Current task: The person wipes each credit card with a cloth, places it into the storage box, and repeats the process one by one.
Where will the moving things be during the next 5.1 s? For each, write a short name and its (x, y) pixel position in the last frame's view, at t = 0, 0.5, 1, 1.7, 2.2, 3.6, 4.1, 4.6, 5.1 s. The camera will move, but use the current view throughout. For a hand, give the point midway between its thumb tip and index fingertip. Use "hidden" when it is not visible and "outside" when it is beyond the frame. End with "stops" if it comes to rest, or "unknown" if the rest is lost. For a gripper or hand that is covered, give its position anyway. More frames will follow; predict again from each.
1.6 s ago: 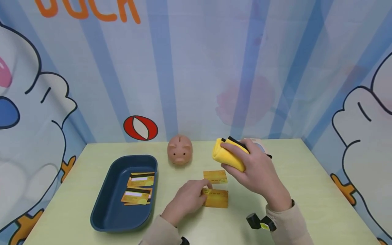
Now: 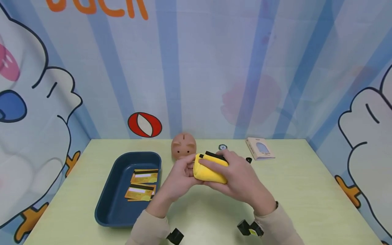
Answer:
rolled yellow cloth with black trim: (213, 169) (217, 165) (227, 160) (237, 154) (230, 157) (213, 167) (223, 161) (230, 157) (229, 157)
gold credit card: (206, 165) (204, 161) (201, 159) (201, 160) (202, 160) hidden (201, 161) (194, 162) (149, 160)
left hand: (206, 164) (200, 155) (194, 152) (193, 156) (195, 158) (200, 157) (195, 155) (188, 155) (150, 152)
right hand: (201, 169) (206, 164) (216, 160) (225, 154) (219, 157) (204, 165) (213, 160) (218, 156) (217, 157)

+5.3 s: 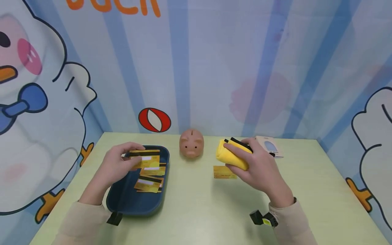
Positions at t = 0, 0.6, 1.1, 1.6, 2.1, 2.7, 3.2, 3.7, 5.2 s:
rolled yellow cloth with black trim: (235, 154) (235, 154) (235, 154) (237, 154) (240, 153) (244, 152) (244, 152) (243, 153) (227, 159)
gold credit card: (145, 159) (145, 192) (144, 200) stops
left hand: (148, 151) (148, 181) (147, 188) (148, 191) (177, 180) (217, 174) (219, 166) (216, 171) (218, 157)
right hand: (223, 154) (223, 154) (223, 154) (225, 153) (229, 151) (233, 150) (232, 150) (231, 151) (218, 158)

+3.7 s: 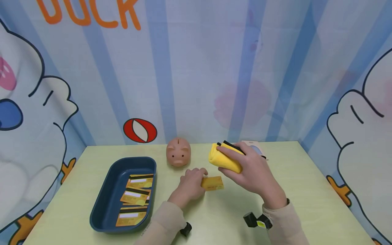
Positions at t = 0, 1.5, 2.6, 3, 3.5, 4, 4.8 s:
rolled yellow cloth with black trim: (228, 157) (213, 165) (216, 161) (223, 158) (229, 154) (227, 155) (215, 163)
gold credit card: (212, 184) hidden (197, 160) (194, 157) (194, 158) (198, 162) (202, 166)
left hand: (205, 178) (204, 163) (193, 153) (189, 152) (188, 154) (192, 159) (198, 160)
right hand: (216, 157) (204, 164) (206, 162) (212, 159) (217, 155) (216, 155) (205, 163)

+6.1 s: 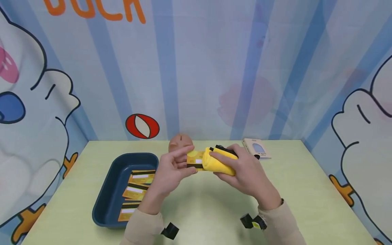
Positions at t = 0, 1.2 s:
rolled yellow cloth with black trim: (221, 161) (244, 185)
gold credit card: (200, 161) (133, 191)
left hand: (195, 155) (136, 179)
right hand: (211, 162) (229, 173)

